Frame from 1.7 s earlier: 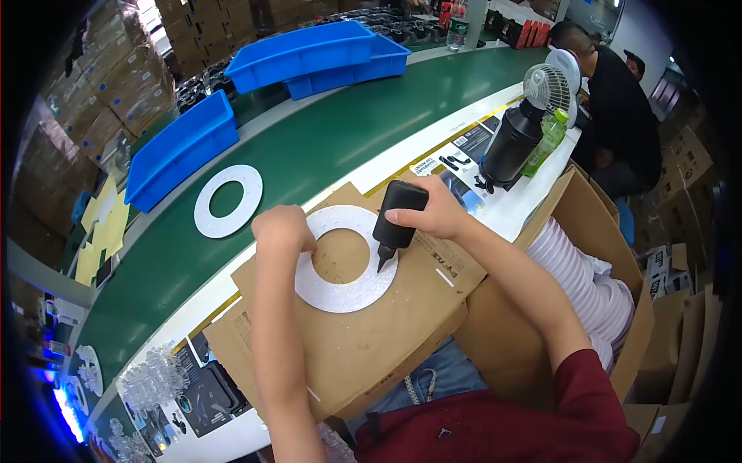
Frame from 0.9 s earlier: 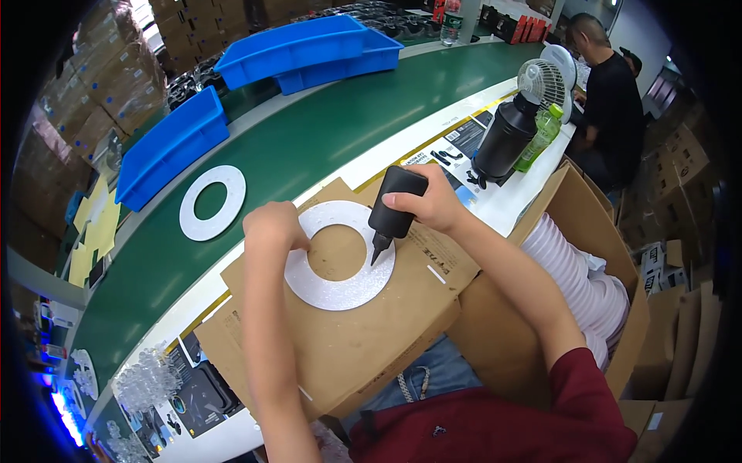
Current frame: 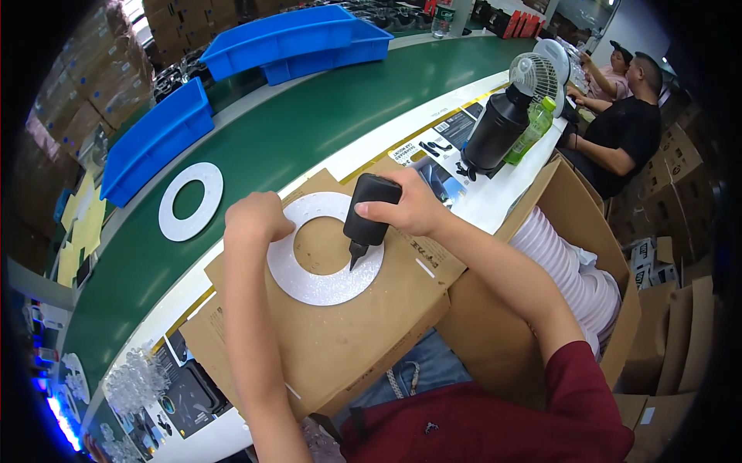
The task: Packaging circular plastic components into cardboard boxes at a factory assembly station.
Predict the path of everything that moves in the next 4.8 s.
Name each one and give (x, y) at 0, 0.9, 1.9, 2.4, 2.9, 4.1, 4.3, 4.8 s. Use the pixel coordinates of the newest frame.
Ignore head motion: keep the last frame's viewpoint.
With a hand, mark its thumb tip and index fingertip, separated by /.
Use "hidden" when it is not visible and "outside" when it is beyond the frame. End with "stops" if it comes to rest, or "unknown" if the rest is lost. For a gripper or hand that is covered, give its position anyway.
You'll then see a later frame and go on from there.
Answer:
small black glue bottle: (370, 213) (371, 213) (374, 221) (379, 215) (367, 213) (382, 166) (372, 167) (374, 168)
white plastic ring: (323, 248) (325, 247) (323, 249) (326, 243) (322, 247) (327, 274) stops
left hand: (277, 233)/(270, 231) (287, 229)/(270, 229) (286, 228)/(267, 231) (284, 229)/(271, 224) (290, 247)/(266, 226) (309, 253)/(301, 223) stops
right hand: (362, 210)/(366, 204) (361, 212)/(367, 207) (367, 220)/(372, 214) (367, 217)/(374, 210) (356, 211)/(363, 206) (394, 147)/(386, 152) (397, 163)/(377, 149) (397, 185)/(384, 157)

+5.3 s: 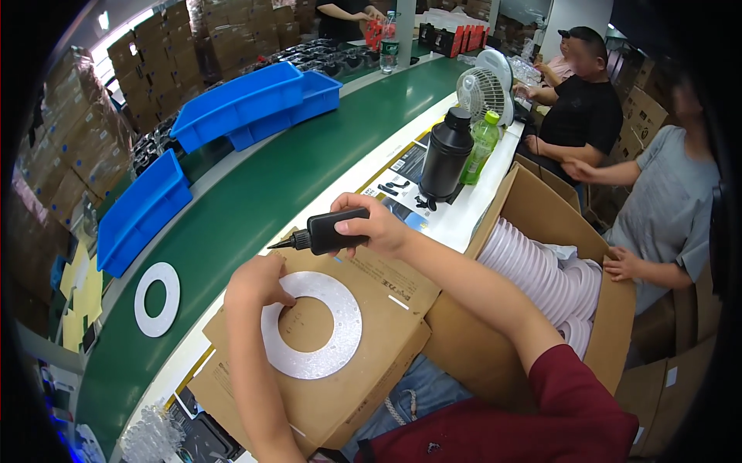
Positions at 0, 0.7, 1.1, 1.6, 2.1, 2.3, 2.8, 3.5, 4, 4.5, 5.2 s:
small black glue bottle: (332, 233) (341, 239) (341, 243) (343, 239) (347, 253) (348, 252) (353, 255) (358, 263) (361, 266) (356, 258) (362, 267)
white plastic ring: (310, 325) (308, 325) (309, 325) (309, 324) (292, 323) stops
left hand: (289, 307)/(279, 279) (288, 307)/(275, 279) (288, 308)/(275, 279) (288, 306)/(276, 280) (275, 304)/(270, 276) stops
right hand: (340, 227)/(332, 214) (337, 238)/(334, 219) (339, 243)/(335, 226) (341, 236)/(339, 221) (366, 260)/(341, 247) (368, 260)/(344, 250) (360, 264)/(352, 254) (355, 270)/(355, 262) stops

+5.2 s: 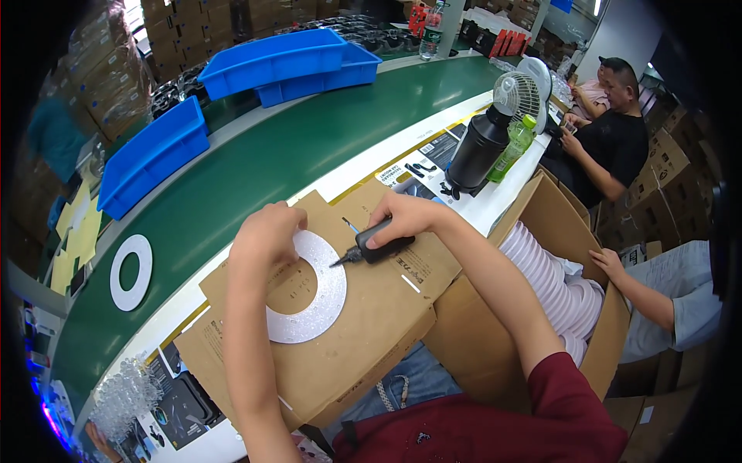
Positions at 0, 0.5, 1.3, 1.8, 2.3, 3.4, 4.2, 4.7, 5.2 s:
small black glue bottle: (378, 242) (365, 217) (371, 196) (372, 203) (370, 205) (372, 211) (375, 192) (384, 171) (388, 162)
white plastic ring: (292, 287) (287, 287) (300, 289) (308, 290) (308, 291) (307, 291) (306, 290) (199, 222) (181, 227)
left hand: (286, 264)/(297, 229) (278, 263)/(286, 231) (292, 263)/(300, 235) (301, 266)/(310, 235) (301, 265)/(311, 234) (296, 262)/(310, 235) (283, 271)/(282, 231) (198, 234)/(185, 213) (270, 218)/(259, 205)
right hand: (372, 242)/(374, 237) (370, 229)/(359, 205) (368, 198)/(370, 182) (367, 203)/(370, 191) (365, 205)/(370, 194) (367, 213)/(369, 200) (379, 179)/(378, 180) (401, 158)/(388, 163) (384, 170)/(381, 154)

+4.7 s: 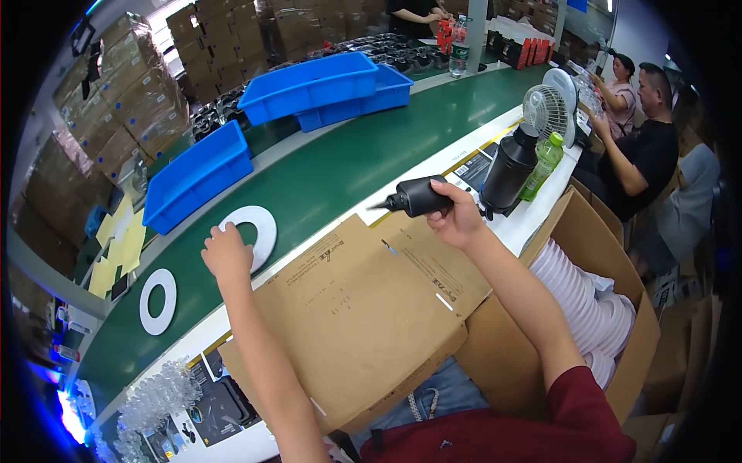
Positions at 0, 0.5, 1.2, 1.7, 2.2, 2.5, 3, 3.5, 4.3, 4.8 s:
small black glue bottle: (419, 197) (422, 187) (442, 187) (441, 193) stops
white plastic ring: (245, 241) (232, 249) stops
white plastic ring: hidden hidden hidden hidden hidden hidden hidden (580, 376) (566, 375) (617, 327)
white plastic ring: hidden hidden hidden hidden hidden hidden hidden hidden (567, 378) (619, 331)
cardboard box flap: (635, 353) (635, 353) (635, 353) (635, 353) (635, 353) (635, 353) (635, 353) (635, 359) (623, 411) (645, 396)
left hand: (244, 251)/(231, 232) (313, 239)/(303, 226) (310, 245)/(310, 245) (314, 246)/(314, 249) (316, 246)/(316, 252) (321, 243)/(318, 247) (415, 250)/(418, 245) (588, 374)/(577, 361) (588, 382)/(565, 379) (631, 314)/(619, 325)
right hand: (435, 182)/(423, 187) (419, 194)/(417, 178) (435, 197)/(443, 187) (431, 202)/(440, 189) (430, 201)/(440, 190) (444, 213)/(456, 196) (562, 320)/(565, 317) (611, 404)/(625, 380) outside/(609, 456) (621, 351)/(622, 338)

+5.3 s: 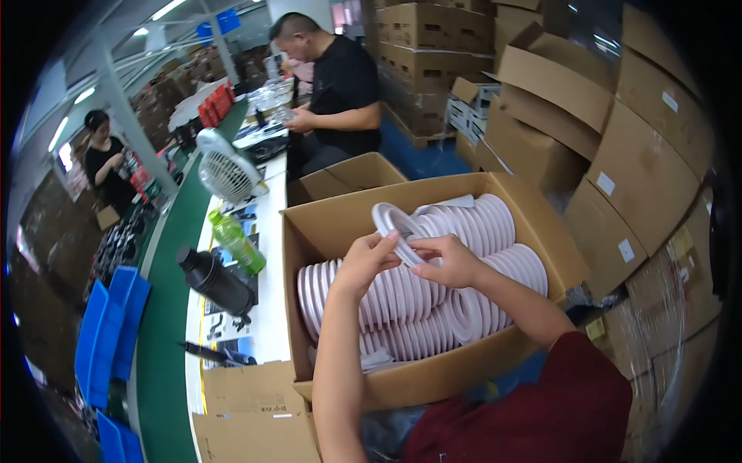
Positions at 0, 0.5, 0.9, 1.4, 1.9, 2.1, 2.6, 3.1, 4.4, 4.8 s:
white plastic ring: (400, 236) (367, 230) (357, 234) (338, 212) (349, 226) (353, 226) (376, 219) (375, 214) (360, 176) (362, 216)
white plastic ring: (405, 234) (405, 217) (424, 211) (428, 199) (430, 199) (420, 204) (423, 202) (425, 204) (437, 185) (395, 216)
left hand: (393, 231)/(400, 240) (363, 236)/(368, 227) (354, 232)/(357, 215) (346, 230)/(344, 214) (353, 229)/(352, 232) (356, 230)/(356, 229) (374, 234)/(369, 235) (372, 233)/(366, 232) (368, 212)/(363, 210) (332, 213)/(362, 213)
right hand: (415, 269)/(408, 245) (433, 232)/(423, 220) (467, 202)/(448, 193) (448, 215)/(451, 189) (447, 215)/(437, 207) (440, 218)/(432, 217) (446, 224)/(440, 220) (446, 217)/(439, 212) (446, 210)/(440, 199) (413, 215)/(410, 197)

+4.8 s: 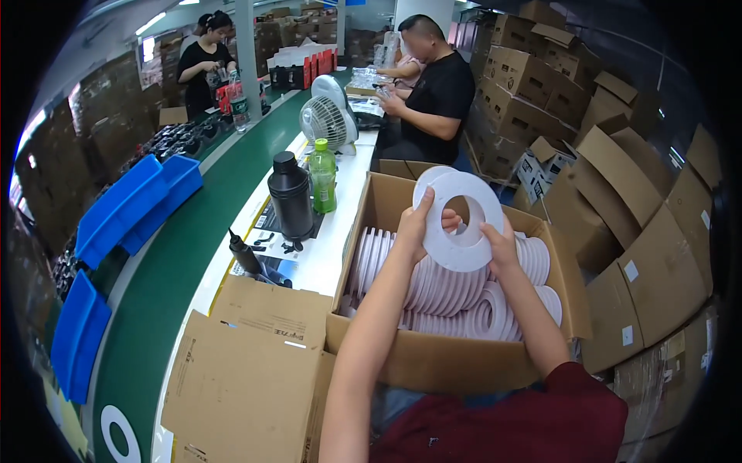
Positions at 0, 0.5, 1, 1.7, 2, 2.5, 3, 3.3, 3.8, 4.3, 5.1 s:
white plastic ring: (441, 206) (451, 227) (208, 332) (232, 330) stops
white plastic ring: (461, 221) (455, 227) (208, 331) (232, 330) stops
white plastic ring: hidden hidden hidden (489, 318) (490, 313) (486, 248) (451, 230) (437, 209) (413, 200) (430, 189) (430, 207)
white plastic ring: hidden hidden hidden (494, 319) (497, 313) (493, 219) (461, 225) (466, 237) (487, 229) (499, 222) (490, 216)
left hand: (427, 188)/(446, 202) (427, 213)/(415, 188) (186, 319)/(174, 300) (268, 271)/(251, 250) (432, 257)/(424, 248) (481, 262)/(473, 247) (479, 265)/(461, 257) (449, 224)/(448, 231) (382, 190)/(410, 193) (411, 194)/(427, 194) (426, 206)/(424, 202)
right hand: (483, 223)/(484, 209) (474, 234)/(473, 220) (508, 246)/(504, 242) (495, 308)/(498, 302) (500, 303)/(505, 296) (503, 226)/(512, 231) (484, 229)/(491, 220) (503, 222)/(506, 218) (503, 226)/(512, 213) (506, 226)/(510, 213) (496, 230)/(497, 214)

